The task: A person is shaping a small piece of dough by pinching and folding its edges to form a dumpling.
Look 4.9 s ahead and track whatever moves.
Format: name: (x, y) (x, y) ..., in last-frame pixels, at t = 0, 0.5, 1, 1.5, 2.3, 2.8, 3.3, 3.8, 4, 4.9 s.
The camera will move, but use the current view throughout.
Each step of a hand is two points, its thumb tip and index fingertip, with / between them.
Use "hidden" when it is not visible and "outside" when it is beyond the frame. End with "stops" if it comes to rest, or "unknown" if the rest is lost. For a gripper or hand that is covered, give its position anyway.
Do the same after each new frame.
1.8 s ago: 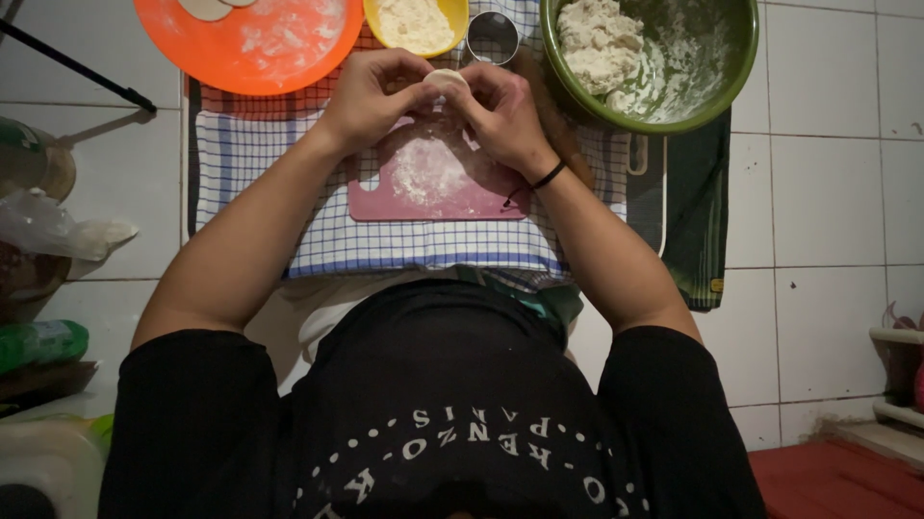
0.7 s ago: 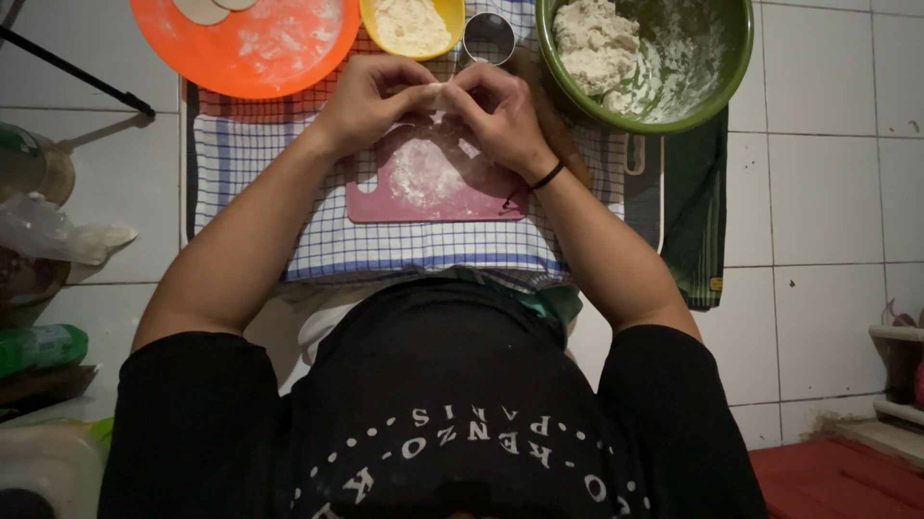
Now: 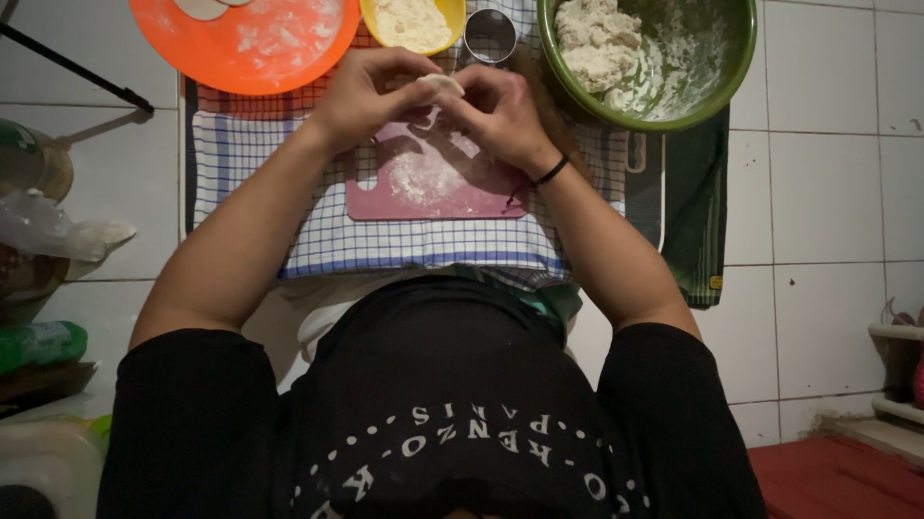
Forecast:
small white dough wrapper: (442, 85) (442, 95) (441, 97) (438, 91) (439, 100) (443, 100) (452, 104) (452, 99) stops
left hand: (431, 89)/(440, 76) (430, 103)/(430, 101) (435, 105)/(434, 106) (430, 110)/(439, 87) (431, 120)/(443, 89) (431, 123)/(447, 81) (432, 128)/(452, 90) (432, 128)/(450, 82) (430, 112)/(445, 81) (434, 112)/(447, 82)
right hand: (439, 103)/(438, 98) (433, 113)/(445, 129) (434, 114)/(450, 138) (446, 98)/(444, 121) (441, 106)/(447, 134) (445, 107)/(437, 118) (443, 109)/(431, 113) (443, 108)/(442, 118) stops

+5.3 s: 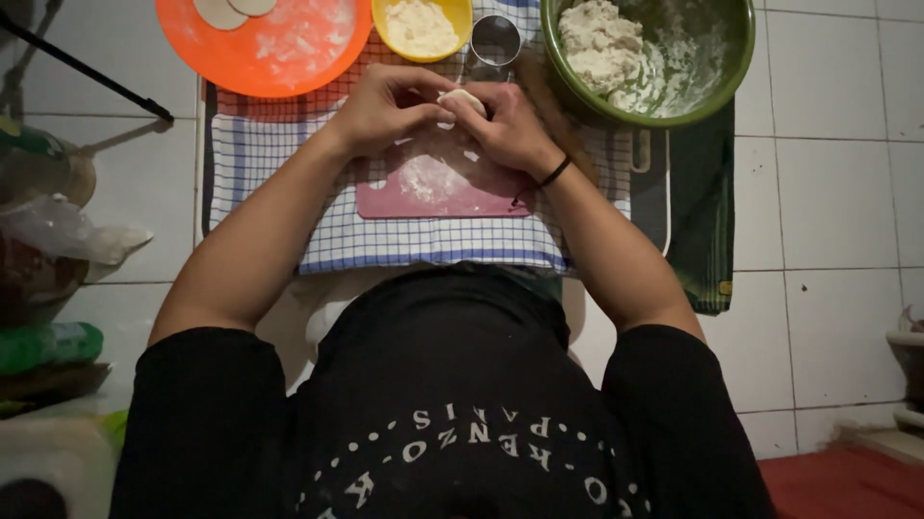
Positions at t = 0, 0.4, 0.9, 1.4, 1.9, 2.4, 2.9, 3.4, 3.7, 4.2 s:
small white dough wrapper: (462, 102) (462, 101) (463, 104) (448, 98) (444, 93) (446, 103) (440, 105) (441, 108) (447, 110) (449, 117)
left hand: (442, 119)/(456, 90) (443, 118)/(458, 88) (442, 117)/(449, 99) (439, 113)/(437, 103) (434, 101)/(434, 91) (436, 97)/(429, 97) (434, 91)/(439, 93) (439, 96)/(442, 93) (440, 106)/(432, 109) (439, 115)/(437, 111)
right hand: (452, 105)/(446, 113) (451, 105)/(445, 113) (452, 105)/(454, 127) (454, 105)/(455, 126) (451, 106)/(448, 129) (441, 117)/(450, 142) (445, 112)/(451, 140) (438, 121)/(445, 143) (437, 128)/(448, 144) (441, 135)/(456, 149)

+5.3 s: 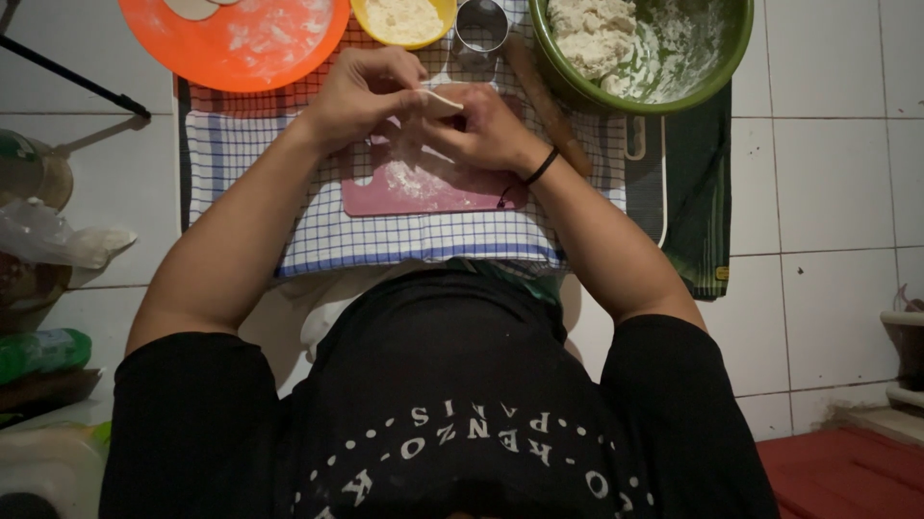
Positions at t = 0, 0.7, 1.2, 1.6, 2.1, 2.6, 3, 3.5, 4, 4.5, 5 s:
small white dough wrapper: (439, 102) (435, 98) (435, 88) (435, 89) (433, 94) (432, 93) (424, 88) (426, 90) (423, 87) (423, 93) (435, 91)
left hand: (421, 103)/(416, 96) (426, 108)/(416, 101) (426, 109)/(427, 95) (425, 103)/(425, 96) (423, 96)/(421, 96) (426, 99)/(434, 62) (416, 79)/(423, 64) (418, 80)/(431, 60) (415, 75)/(422, 60) (416, 74)/(423, 59) (423, 80)/(436, 68)
right hand: (420, 131)/(430, 134) (431, 132)/(429, 132) (431, 126)/(437, 133) (426, 123)/(438, 135) (421, 134)/(424, 134) (423, 130)/(435, 141) (418, 136)/(445, 137) (422, 123)/(455, 142) (421, 120)/(448, 136) (419, 131)/(441, 135) (428, 113)/(434, 118)

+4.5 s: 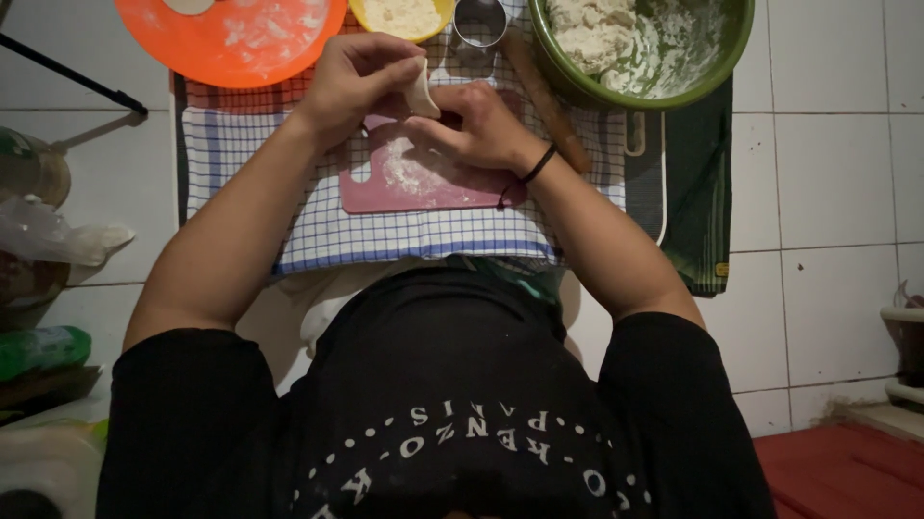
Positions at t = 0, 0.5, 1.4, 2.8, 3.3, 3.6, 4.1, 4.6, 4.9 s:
left hand: (414, 70)/(421, 55) (421, 76)/(434, 64) (421, 86)/(434, 72) (420, 85)/(433, 72) (421, 88)/(434, 74) (422, 88)/(435, 75) (423, 89)/(435, 76) (423, 86)/(434, 81) (424, 98)/(437, 71)
right hand: (417, 127)/(439, 131) (426, 109)/(432, 114) (424, 111)/(441, 117) (422, 114)/(446, 122) (424, 114)/(450, 121) (424, 114)/(452, 122) (423, 115)/(447, 120) stops

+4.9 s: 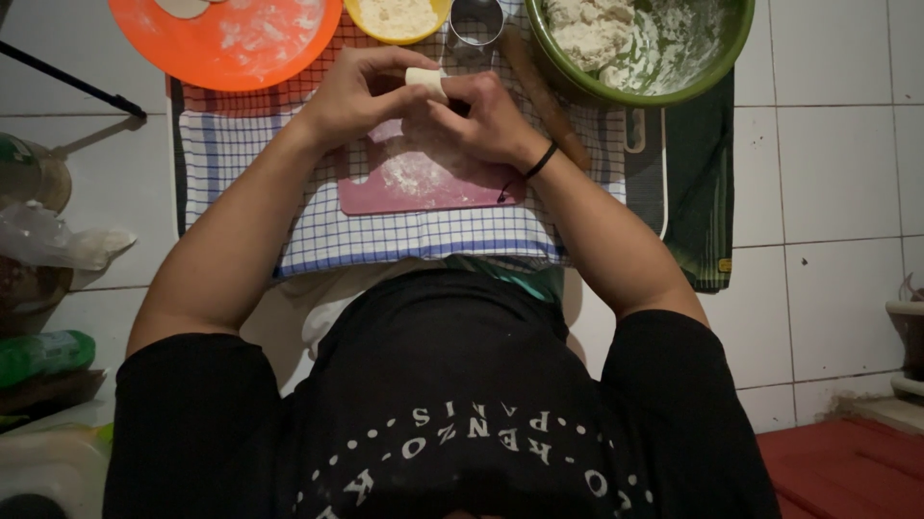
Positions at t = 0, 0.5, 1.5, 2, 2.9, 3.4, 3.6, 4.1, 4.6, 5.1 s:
left hand: (424, 98)/(437, 71) (421, 97)/(432, 77) (424, 91)/(433, 69) (424, 90)/(432, 71) (422, 92)/(434, 71) (417, 75)/(427, 73) (415, 76)/(429, 72) (421, 79)/(430, 67) (414, 65)/(421, 66) (415, 67)/(418, 60)
right hand: (424, 111)/(440, 121) (431, 109)/(446, 117) (425, 108)/(445, 117) (422, 108)/(435, 117) (424, 100)/(436, 113) (425, 90)/(424, 91) (428, 93)/(426, 107) (427, 87)/(428, 103) (422, 115)/(427, 105) (425, 96)/(427, 89)

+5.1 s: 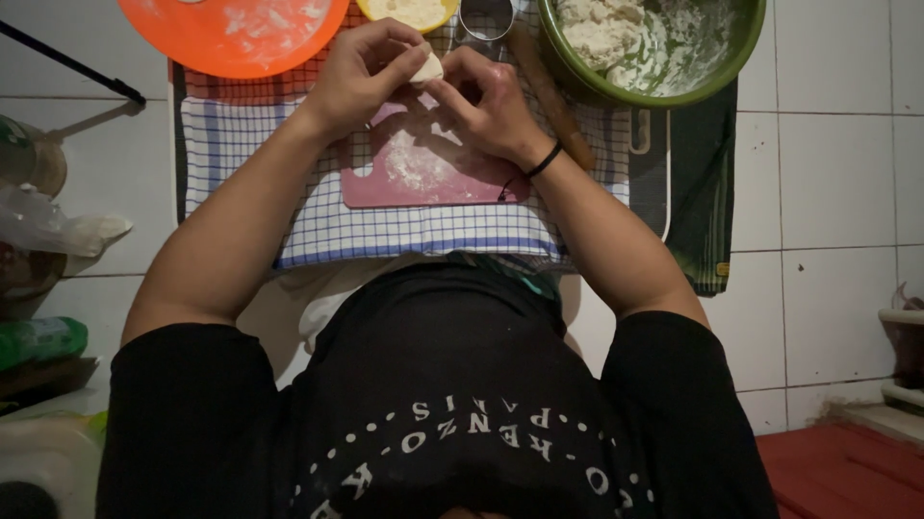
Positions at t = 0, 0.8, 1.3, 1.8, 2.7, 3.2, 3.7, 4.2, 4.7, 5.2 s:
small white dough wrapper: (427, 68) (432, 66) (439, 76) (436, 73) (444, 97) (447, 104) (437, 85) (429, 78) stops
green mixing bowl with dough: (653, 22) (653, 22) (653, 22) (655, 6) outside stops
left hand: (420, 59)/(424, 53) (438, 89)/(440, 74) (443, 93)/(442, 95) (440, 91)/(438, 94) (450, 110)/(446, 108) (452, 114)/(445, 112) (435, 94)/(449, 79) (426, 80)/(430, 68) (426, 71)/(427, 62) (427, 73)/(426, 69)
right hand: (430, 89)/(432, 82) (438, 74)/(447, 68) (528, 4)/(517, 20) (556, 72)/(584, 36) (545, 64)/(543, 70) (494, 149)/(496, 131) (485, 43)/(518, 81) (423, 90)/(450, 82) (432, 94)/(433, 102) (429, 94)/(440, 100)

